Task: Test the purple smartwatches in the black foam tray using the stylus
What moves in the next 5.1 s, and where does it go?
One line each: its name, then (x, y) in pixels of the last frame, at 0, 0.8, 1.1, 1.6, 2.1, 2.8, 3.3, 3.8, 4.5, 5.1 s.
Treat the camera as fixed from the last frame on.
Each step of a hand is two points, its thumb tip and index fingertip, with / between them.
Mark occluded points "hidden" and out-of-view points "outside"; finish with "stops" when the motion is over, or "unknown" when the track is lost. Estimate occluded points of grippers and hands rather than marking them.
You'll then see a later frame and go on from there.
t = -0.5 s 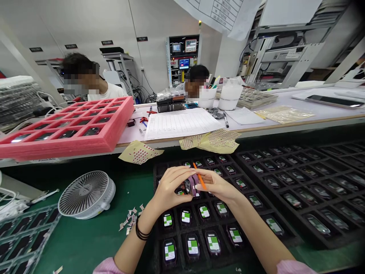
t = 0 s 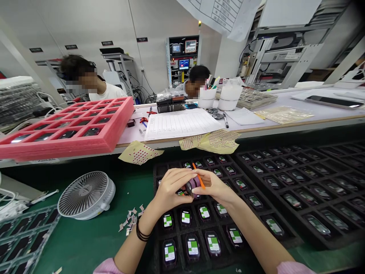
purple smartwatch: (193, 185) (189, 181) (190, 181) (191, 181) (191, 179) (189, 175) (190, 174) (191, 174) stops
orange stylus: (199, 177) (235, 182) (236, 185) (232, 184) (230, 184) (207, 178) (208, 178) (210, 177) (209, 177) (203, 175)
left hand: (193, 191)/(198, 175) (187, 188)/(191, 169) (188, 188)/(192, 171) (190, 189)/(194, 171) (190, 187)/(194, 170) (193, 183)/(189, 164) (191, 182)/(191, 167) (191, 182)/(187, 161) (190, 181)/(189, 172) (189, 179)/(191, 179)
right hand: (191, 193)/(186, 177) (232, 179)/(214, 185) (227, 180)/(210, 188) (214, 178)/(200, 187) (215, 178)/(202, 187) (191, 177)/(205, 178) (192, 177)/(204, 178) (192, 176)/(205, 177) (192, 177)/(204, 177) (191, 173)/(200, 174)

